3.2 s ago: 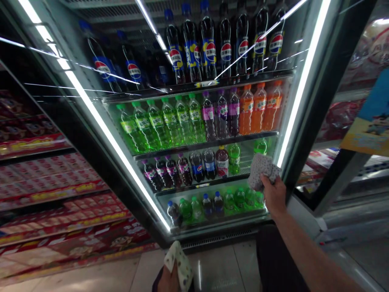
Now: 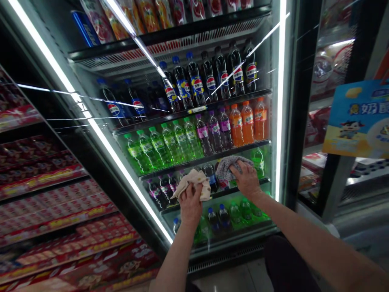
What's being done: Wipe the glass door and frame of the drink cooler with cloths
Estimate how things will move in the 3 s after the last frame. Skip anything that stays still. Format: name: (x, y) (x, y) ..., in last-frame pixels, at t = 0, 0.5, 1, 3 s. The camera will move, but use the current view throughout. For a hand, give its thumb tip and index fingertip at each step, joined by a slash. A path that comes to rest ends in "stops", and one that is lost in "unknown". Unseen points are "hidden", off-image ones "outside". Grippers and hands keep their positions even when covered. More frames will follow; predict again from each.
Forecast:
gray textured cloth: (231, 168) (237, 225) (274, 134) (270, 143)
cream polka-dot cloth: (193, 184) (216, 256) (123, 174) (137, 188)
left hand: (197, 198)/(200, 185) (208, 237)/(211, 234) (144, 186)/(130, 175) (159, 183)/(150, 178)
right hand: (237, 177)/(230, 167) (243, 217)/(234, 216) (271, 153)/(281, 135) (262, 159)/(271, 144)

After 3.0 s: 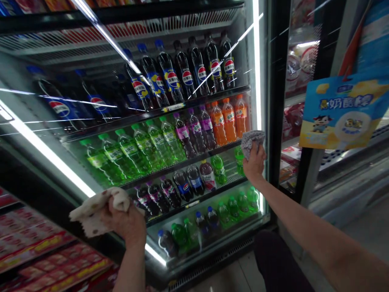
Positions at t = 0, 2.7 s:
gray textured cloth: (252, 142) (259, 166)
cream polka-dot cloth: (100, 211) (109, 237)
left hand: (132, 199)/(119, 194) (122, 229)/(120, 225)
right hand: (246, 158)/(253, 142) (254, 176)/(258, 165)

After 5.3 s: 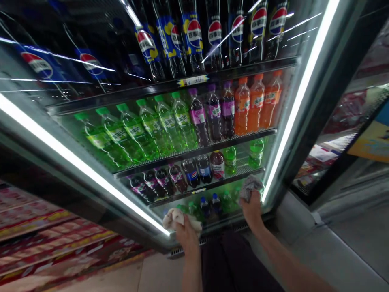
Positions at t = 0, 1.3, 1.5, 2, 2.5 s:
gray textured cloth: (250, 187) (264, 187) (240, 198) (229, 215) (241, 186)
cream polka-dot cloth: (180, 221) (199, 222) (203, 222) (213, 233) (209, 265)
right hand: (243, 198)/(247, 188) (257, 193)/(259, 186) (238, 205)/(237, 196) (237, 222)/(227, 215) (237, 198)/(237, 184)

